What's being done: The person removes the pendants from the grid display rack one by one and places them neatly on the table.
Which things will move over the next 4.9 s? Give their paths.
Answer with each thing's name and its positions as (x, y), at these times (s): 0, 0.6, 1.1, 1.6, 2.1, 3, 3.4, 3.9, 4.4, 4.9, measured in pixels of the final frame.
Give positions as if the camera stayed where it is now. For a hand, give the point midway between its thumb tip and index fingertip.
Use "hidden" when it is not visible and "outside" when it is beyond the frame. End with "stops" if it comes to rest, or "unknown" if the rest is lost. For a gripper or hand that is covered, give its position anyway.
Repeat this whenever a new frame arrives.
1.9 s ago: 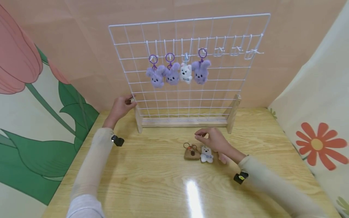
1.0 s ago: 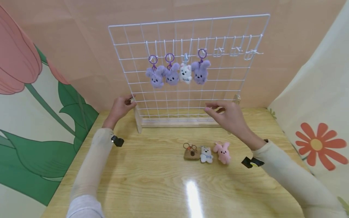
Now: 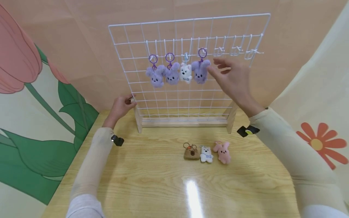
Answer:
purple plush bunny keychain: (200, 72) (200, 72) (200, 73) (202, 74) (202, 74) (198, 88) (195, 96) (190, 108) (185, 119) (180, 131)
right hand: (216, 63) (209, 59) (209, 58) (211, 56) (213, 56) (209, 71) (204, 81) (199, 95) (193, 108) (189, 122)

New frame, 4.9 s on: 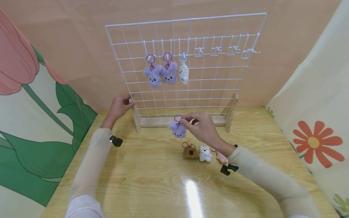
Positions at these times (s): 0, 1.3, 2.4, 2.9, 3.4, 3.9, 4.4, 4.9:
purple plush bunny keychain: (178, 131) (174, 156) (174, 155) (176, 154) stops
right hand: (187, 121) (182, 149) (182, 143) (183, 141) (183, 142) (183, 142) (188, 131) (191, 105)

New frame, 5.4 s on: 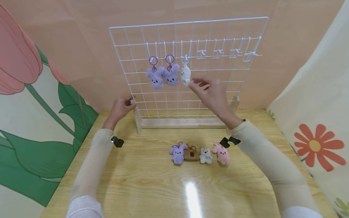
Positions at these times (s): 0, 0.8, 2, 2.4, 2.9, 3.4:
right hand: (197, 83) (191, 65) (192, 63) (193, 63) (195, 64) (195, 68)

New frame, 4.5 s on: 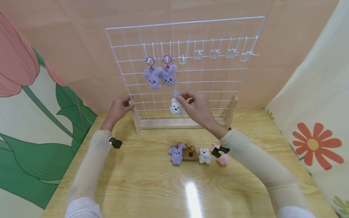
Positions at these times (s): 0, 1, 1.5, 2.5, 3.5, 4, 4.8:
white plush bear keychain: hidden (163, 135) (162, 146) (163, 158) (164, 155) stops

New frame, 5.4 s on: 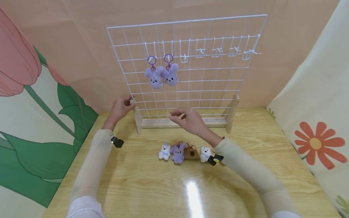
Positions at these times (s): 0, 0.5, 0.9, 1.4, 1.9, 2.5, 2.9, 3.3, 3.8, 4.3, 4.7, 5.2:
purple plush bunny keychain: (171, 75) (171, 75) (171, 75) (171, 75) (171, 75) (170, 76) (170, 76) (170, 77) (170, 77) (171, 78) (171, 79) (171, 83)
right hand: (176, 116) (179, 92) (183, 74) (182, 64) (178, 63) (177, 61) (177, 60) (177, 59) (178, 61) (179, 62) (180, 63) (179, 66)

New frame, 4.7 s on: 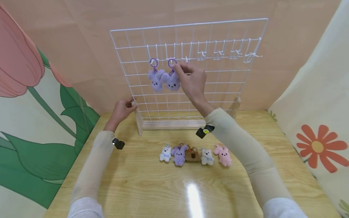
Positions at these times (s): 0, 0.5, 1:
purple plush bunny keychain: (172, 81) (172, 85) (169, 96)
right hand: (181, 65) (180, 68) (176, 79)

